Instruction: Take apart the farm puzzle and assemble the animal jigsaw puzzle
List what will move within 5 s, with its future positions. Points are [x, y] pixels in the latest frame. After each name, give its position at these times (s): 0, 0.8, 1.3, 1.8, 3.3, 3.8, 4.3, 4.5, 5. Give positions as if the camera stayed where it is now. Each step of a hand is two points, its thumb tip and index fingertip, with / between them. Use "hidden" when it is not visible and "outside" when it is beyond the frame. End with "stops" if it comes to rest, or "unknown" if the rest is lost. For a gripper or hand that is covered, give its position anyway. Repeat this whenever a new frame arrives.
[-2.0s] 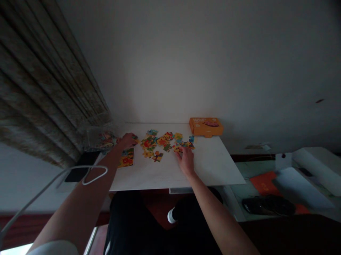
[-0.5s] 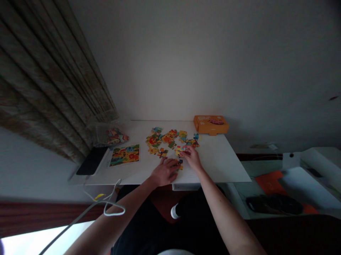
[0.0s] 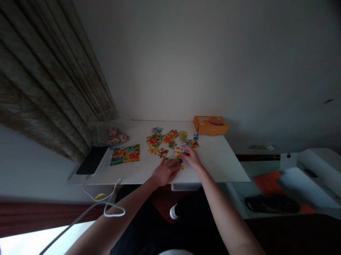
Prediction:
left hand: [177, 171]/[181, 167] [177, 171]/[181, 167] [176, 170]/[182, 165] [168, 157]/[168, 150] unknown
right hand: [179, 153]/[180, 147] [178, 155]/[177, 151] [180, 160]/[174, 157] [179, 161]/[176, 158] [176, 162]/[176, 156] [177, 160]/[176, 154] [181, 157]/[180, 156] stops

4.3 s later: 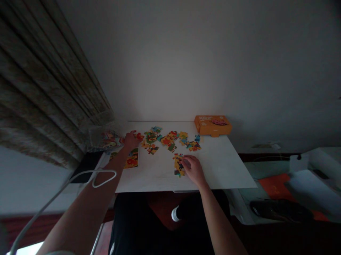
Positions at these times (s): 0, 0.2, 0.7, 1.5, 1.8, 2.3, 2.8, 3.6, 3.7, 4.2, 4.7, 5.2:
left hand: [141, 139]/[136, 131] [139, 137]/[136, 131] [174, 149]/[175, 143] [165, 155]/[167, 149] [162, 155]/[164, 152] [160, 141]/[158, 136] [149, 136]/[149, 131] [154, 133]/[152, 129] [154, 134]/[153, 131] [164, 139]/[166, 135] [163, 134]/[163, 129] [176, 141]/[176, 135]
right hand: [182, 161]/[180, 160] [181, 161]/[180, 161] [183, 160]/[181, 159] [193, 154]/[193, 154] [193, 154]/[192, 154] [181, 166]/[180, 156] [181, 169]/[179, 158] [185, 157]/[185, 155] [188, 151]/[187, 150] [178, 140]/[177, 136] [178, 142]/[183, 136] [186, 140]/[190, 139]

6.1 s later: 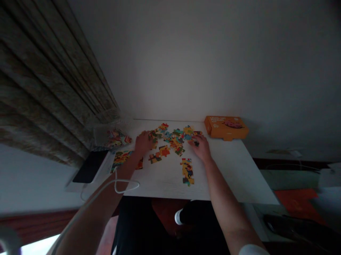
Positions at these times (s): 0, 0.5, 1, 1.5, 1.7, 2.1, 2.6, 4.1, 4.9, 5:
orange jigsaw piece: hidden hidden hidden hidden [181, 141] [181, 141] [181, 141] [183, 142] [180, 153] [179, 158]
left hand: [152, 138]/[152, 132] [149, 136]/[148, 131] [153, 138]/[149, 132] [147, 139]/[147, 129] [144, 136]/[145, 126] [149, 138]/[150, 131] [169, 140]/[168, 134] [181, 144]/[182, 139] [175, 157]/[174, 156] [173, 163]/[174, 162]
right hand: [188, 141]/[190, 138] [181, 146]/[181, 140] [182, 146]/[185, 141] [186, 142]/[187, 139] [187, 142]/[188, 139] [184, 146]/[182, 141] [193, 145]/[193, 144] [184, 144]/[186, 137] [191, 139]/[189, 139] [191, 139]/[190, 139]

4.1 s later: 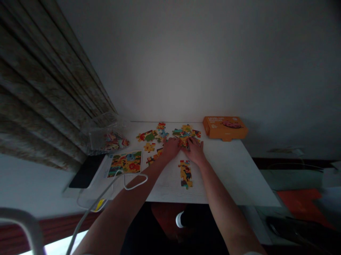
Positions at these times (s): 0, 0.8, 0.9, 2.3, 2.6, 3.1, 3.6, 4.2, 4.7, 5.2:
orange jigsaw piece: [181, 144] [177, 156] [176, 162] [181, 171] [180, 171] [178, 172] [173, 174] stops
brown and yellow jigsaw piece: [151, 160] [151, 160] [151, 160] [151, 160] [151, 160] [151, 160] [153, 161] [154, 162] [159, 171] [166, 168]
left hand: [180, 145]/[180, 140] [173, 159]/[172, 158] [171, 165]/[172, 164] [179, 177]/[183, 169] [180, 178]/[184, 171] [180, 176]/[184, 171] [167, 168]/[169, 159] [153, 165]/[155, 153] [158, 164]/[161, 149] [167, 158]/[174, 153]
right hand: [182, 146]/[185, 139] [189, 141]/[188, 140] [189, 140]/[188, 140] [184, 167]/[181, 163] [184, 166]/[181, 163] [184, 167]/[181, 163] [183, 167]/[181, 164] [181, 168]/[180, 164] [174, 174]/[172, 168] [174, 175]/[171, 169]

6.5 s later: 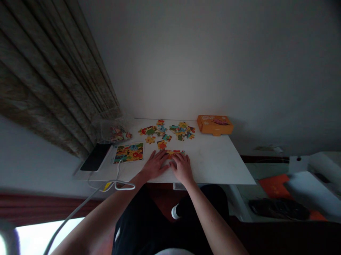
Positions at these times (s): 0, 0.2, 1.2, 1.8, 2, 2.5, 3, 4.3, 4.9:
blue and yellow jigsaw piece: [190, 135] [190, 135] [190, 139] [191, 139] [182, 148] [173, 159] [172, 162] [165, 166] [165, 166]
left hand: [168, 166]/[170, 156] [168, 166]/[170, 156] [163, 154]/[165, 149] [159, 148]/[161, 143] [161, 150]/[163, 143] [166, 164]/[173, 153] [170, 167]/[174, 160] [163, 171]/[168, 165] [163, 171]/[167, 165]
right hand: [171, 162]/[170, 158] [171, 162]/[169, 158] [189, 140]/[192, 135] [189, 141]/[190, 140] [183, 148]/[185, 146] [174, 155]/[173, 155] [181, 153]/[178, 153] [179, 154]/[176, 154] [177, 155]/[175, 154]

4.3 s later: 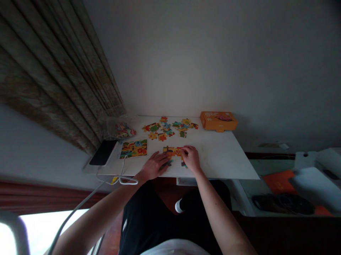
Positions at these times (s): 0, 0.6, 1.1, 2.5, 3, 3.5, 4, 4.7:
left hand: [167, 166]/[171, 161] [167, 166]/[171, 160] [168, 165]/[171, 157] [167, 164]/[170, 155] [166, 164]/[169, 153] [166, 164]/[169, 153] [159, 151]/[162, 142] [154, 130]/[151, 125]
right hand: [182, 150]/[179, 150] [180, 151]/[178, 150] [176, 153]/[175, 149] [185, 139]/[184, 138] [184, 125]/[186, 121] [186, 124]/[188, 120] [181, 126]/[181, 125] [180, 129]/[178, 126]

